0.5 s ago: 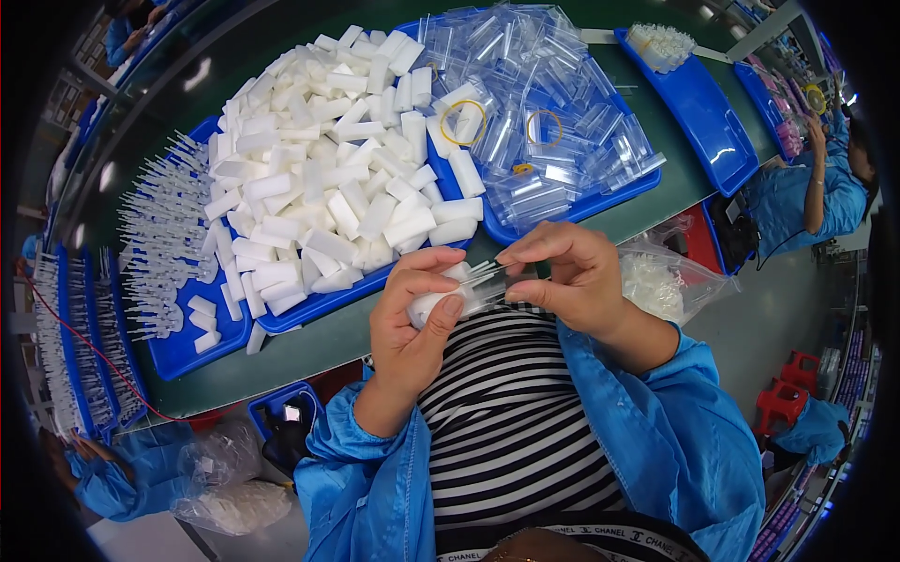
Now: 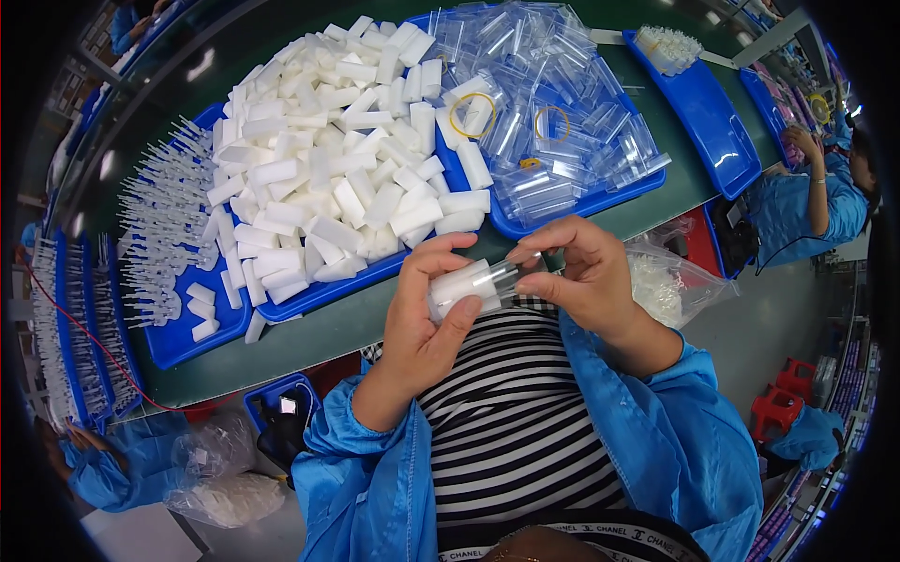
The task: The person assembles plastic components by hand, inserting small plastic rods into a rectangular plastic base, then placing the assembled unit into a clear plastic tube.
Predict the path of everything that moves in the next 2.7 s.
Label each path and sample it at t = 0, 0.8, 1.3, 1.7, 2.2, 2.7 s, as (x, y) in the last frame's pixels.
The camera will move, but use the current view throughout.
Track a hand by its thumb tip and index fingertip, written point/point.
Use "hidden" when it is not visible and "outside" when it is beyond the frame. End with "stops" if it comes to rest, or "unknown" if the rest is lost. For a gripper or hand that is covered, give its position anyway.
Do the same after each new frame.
white plastic bases with rods: (463, 289) (477, 294) (458, 311) (457, 313) (464, 291) (469, 288)
clear plastic tube: (503, 278) (488, 291) (469, 308) (465, 311) (472, 288) (476, 286)
left hand: (476, 297)/(464, 264) (508, 332)/(472, 258) (384, 390)/(393, 224) (400, 395)/(394, 228) (479, 310)/(472, 262) (488, 303)/(473, 264)
right hand: (518, 289)/(524, 250) (517, 315)/(517, 276) (503, 331)/(498, 292) (487, 348)/(486, 306) (499, 325)/(503, 288) (512, 288)/(509, 272)

